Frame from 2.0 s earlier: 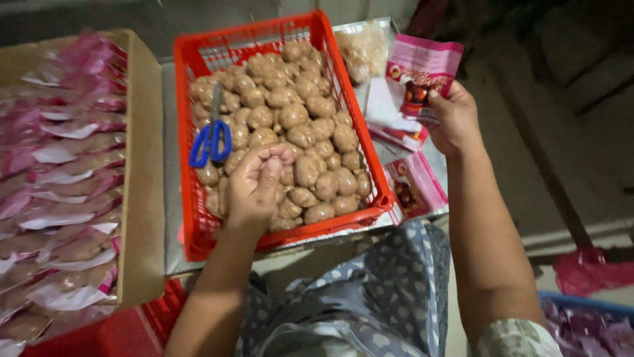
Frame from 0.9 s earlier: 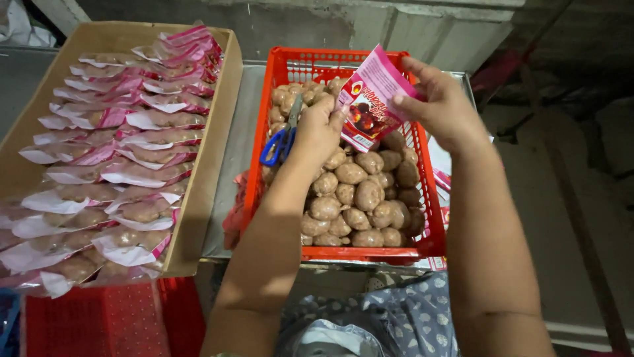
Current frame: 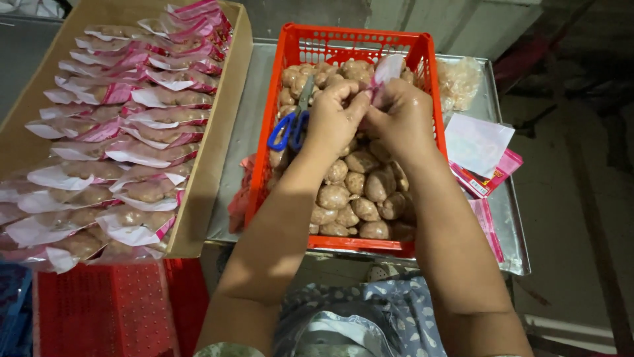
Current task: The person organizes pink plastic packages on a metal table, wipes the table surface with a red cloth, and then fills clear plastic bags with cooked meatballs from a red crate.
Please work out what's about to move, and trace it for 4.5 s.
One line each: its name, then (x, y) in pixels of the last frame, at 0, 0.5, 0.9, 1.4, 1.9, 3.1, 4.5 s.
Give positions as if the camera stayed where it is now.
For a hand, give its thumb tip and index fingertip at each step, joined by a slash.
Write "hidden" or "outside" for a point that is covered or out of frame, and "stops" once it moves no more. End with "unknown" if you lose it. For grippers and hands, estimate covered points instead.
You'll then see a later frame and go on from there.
pink and white plastic pouch: (384, 79) (392, 58) (393, 80) (418, 73) (413, 75) (395, 88) (371, 64)
bunch of brown meatballs: hidden hidden hidden (347, 128) (329, 99) (373, 116) (370, 67)
left hand: (367, 90)/(368, 89) (400, 77)/(380, 61) (367, 86)/(369, 48) (335, 141)/(359, 123) (347, 87)/(352, 64) (388, 106)/(386, 106) (365, 72)/(349, 50)
right hand: (360, 102)/(373, 105) (395, 79)/(398, 81) (426, 84)/(414, 69) (450, 82)/(441, 60) (440, 65)/(437, 55) (403, 69)/(393, 66) (368, 91)/(379, 73)

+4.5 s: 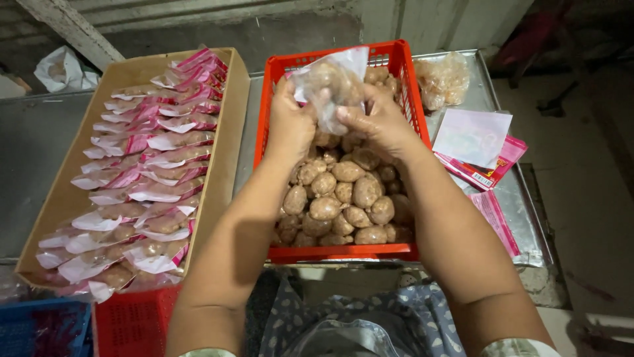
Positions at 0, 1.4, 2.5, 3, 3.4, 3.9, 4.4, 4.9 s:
pink and white plastic pouch: (332, 84) (359, 94) (359, 103) (345, 111) (341, 107) (361, 106) (214, 121) (80, 127)
bunch of brown meatballs: (332, 87) (361, 102) (353, 112) (351, 116) (344, 114) (358, 116) (215, 128) (86, 131)
left hand: (330, 91)/(312, 76) (330, 104)/(331, 97) (329, 87)/(333, 77) (299, 70)/(300, 74) (309, 96)/(301, 87) (351, 81)/(338, 93) (210, 75)/(207, 67) (46, 103)/(47, 109)
right hand: (331, 109)/(341, 91) (369, 80)/(337, 93) (369, 88)/(330, 85) (368, 81)/(348, 79) (368, 80)/(346, 80) (356, 88)/(344, 89) (401, 76)/(356, 76) (359, 106)/(354, 90)

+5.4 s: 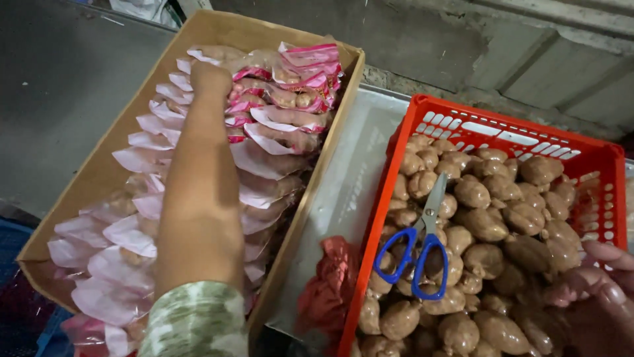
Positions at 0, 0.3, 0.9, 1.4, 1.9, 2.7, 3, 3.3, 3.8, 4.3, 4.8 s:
pink and white plastic pouch: outside outside outside (631, 279) outside (575, 254) (593, 223) (623, 243) (578, 253) (605, 266) (619, 261)
left hand: (222, 73)/(221, 76) (237, 68)/(231, 57) (458, 231)/(465, 218) (469, 251)/(474, 233) (588, 288)/(599, 263) (525, 209)/(523, 201) (525, 218)/(533, 212) (567, 272)/(566, 241) (531, 229)/(530, 228) outside/(557, 200) (532, 249)/(539, 191)
right hand: (611, 289)/(593, 247) (528, 284)/(520, 250) outside outside outside outside (599, 226)/(561, 220) (579, 223)/(556, 214) (579, 229)/(562, 262) (579, 247)/(633, 219) (613, 253)/(613, 225)

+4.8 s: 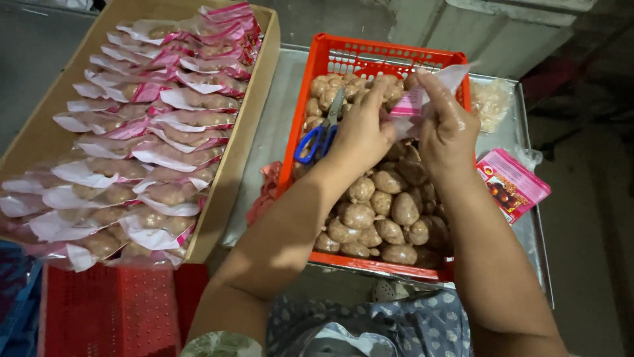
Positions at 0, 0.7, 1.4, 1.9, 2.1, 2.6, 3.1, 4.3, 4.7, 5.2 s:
pink and white plastic pouch: (424, 99) (398, 117) (477, 108) (485, 102) (479, 107) (469, 116) (434, 125) (451, 107) (461, 93) (457, 87)
bunch of brown meatballs: hidden hidden (386, 124) (412, 124) (420, 116) (405, 83) (422, 79) (430, 94) (416, 98) (420, 99)
left hand: (394, 124)/(389, 79) (378, 94)/(380, 77) (381, 153)/(394, 120) (406, 137)/(407, 121) (410, 117)/(417, 96) (406, 68)/(401, 48) (418, 74)/(417, 54) (432, 102)/(436, 71) (431, 97)/(433, 92) (418, 115)/(434, 93)
right hand: (430, 103)/(413, 74) (417, 111)/(404, 96) (513, 82)/(507, 84) (510, 102)/(506, 67) (501, 101)/(488, 79) (475, 83)/(470, 84) (444, 86)/(436, 79) (464, 70)/(452, 70) (428, 83)/(426, 98) (439, 82)/(429, 86)

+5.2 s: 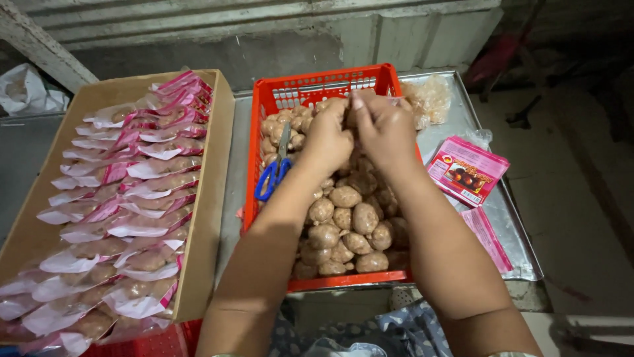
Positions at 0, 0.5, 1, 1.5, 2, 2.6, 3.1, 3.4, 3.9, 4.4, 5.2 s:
pink and white plastic pouch: (369, 101) (335, 91) (342, 94) (352, 106) (349, 108) (350, 110) (346, 106) (341, 110) (351, 102) (350, 107) (347, 112)
bunch of brown meatballs: (349, 117) (339, 96) (347, 95) (349, 108) (350, 113) (349, 114) (346, 110) (345, 116) (350, 110) (350, 114) (347, 119)
left hand: (351, 131)/(358, 109) (332, 99)/(345, 105) (343, 112)/(336, 95) (331, 120)/(331, 95) (326, 127)/(330, 123) (333, 112)/(329, 116) (317, 94)/(313, 86) (299, 92)/(297, 81) (334, 100)/(329, 108) (339, 114)/(333, 105) (317, 81)/(314, 89)
right hand: (354, 100)/(349, 105) (352, 108)/(357, 92) (335, 116)/(346, 95) (364, 91)/(359, 104) (363, 89)/(350, 99) (367, 88)/(350, 101) (362, 99)/(349, 95) (360, 99)/(342, 94) (373, 89)/(346, 90) (375, 89)/(345, 92) (374, 85)/(339, 93)

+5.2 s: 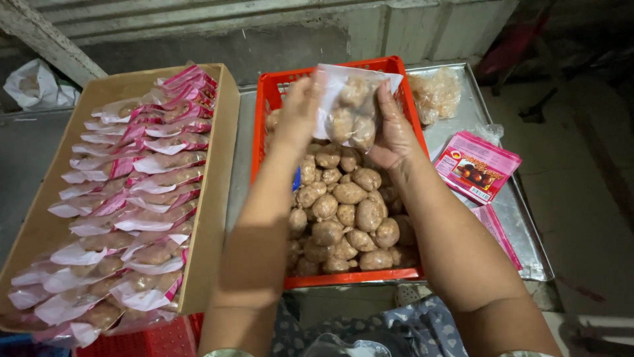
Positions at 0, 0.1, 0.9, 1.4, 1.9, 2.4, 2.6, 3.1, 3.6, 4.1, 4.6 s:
pink and white plastic pouch: (355, 105) (350, 108) (335, 109) (94, 146) (127, 85) (129, 94) (130, 98) (130, 98) hidden hidden hidden
bunch of brown meatballs: (355, 112) (350, 116) (339, 114) (102, 151) (136, 85) (135, 94) (134, 99) (134, 99) hidden hidden hidden
left hand: (324, 73)/(321, 81) (352, 85)/(339, 96) (338, 80)/(337, 74) (67, 130)/(72, 132) (142, 112)/(137, 105) (164, 102)/(162, 102) (217, 80)/(221, 82) (363, 137)/(368, 129) (340, 131)/(341, 122) (342, 132)/(343, 123) (342, 134)/(346, 125)
right hand: (383, 77)/(347, 86) (383, 74)/(341, 85) (387, 87)/(332, 83) (345, 116)/(350, 103) (359, 130)/(358, 114) (357, 114)/(360, 100) (376, 106)/(376, 97) (478, 74)/(479, 73) (496, 162)/(512, 153) (457, 180)/(465, 166) (446, 176)/(453, 171)

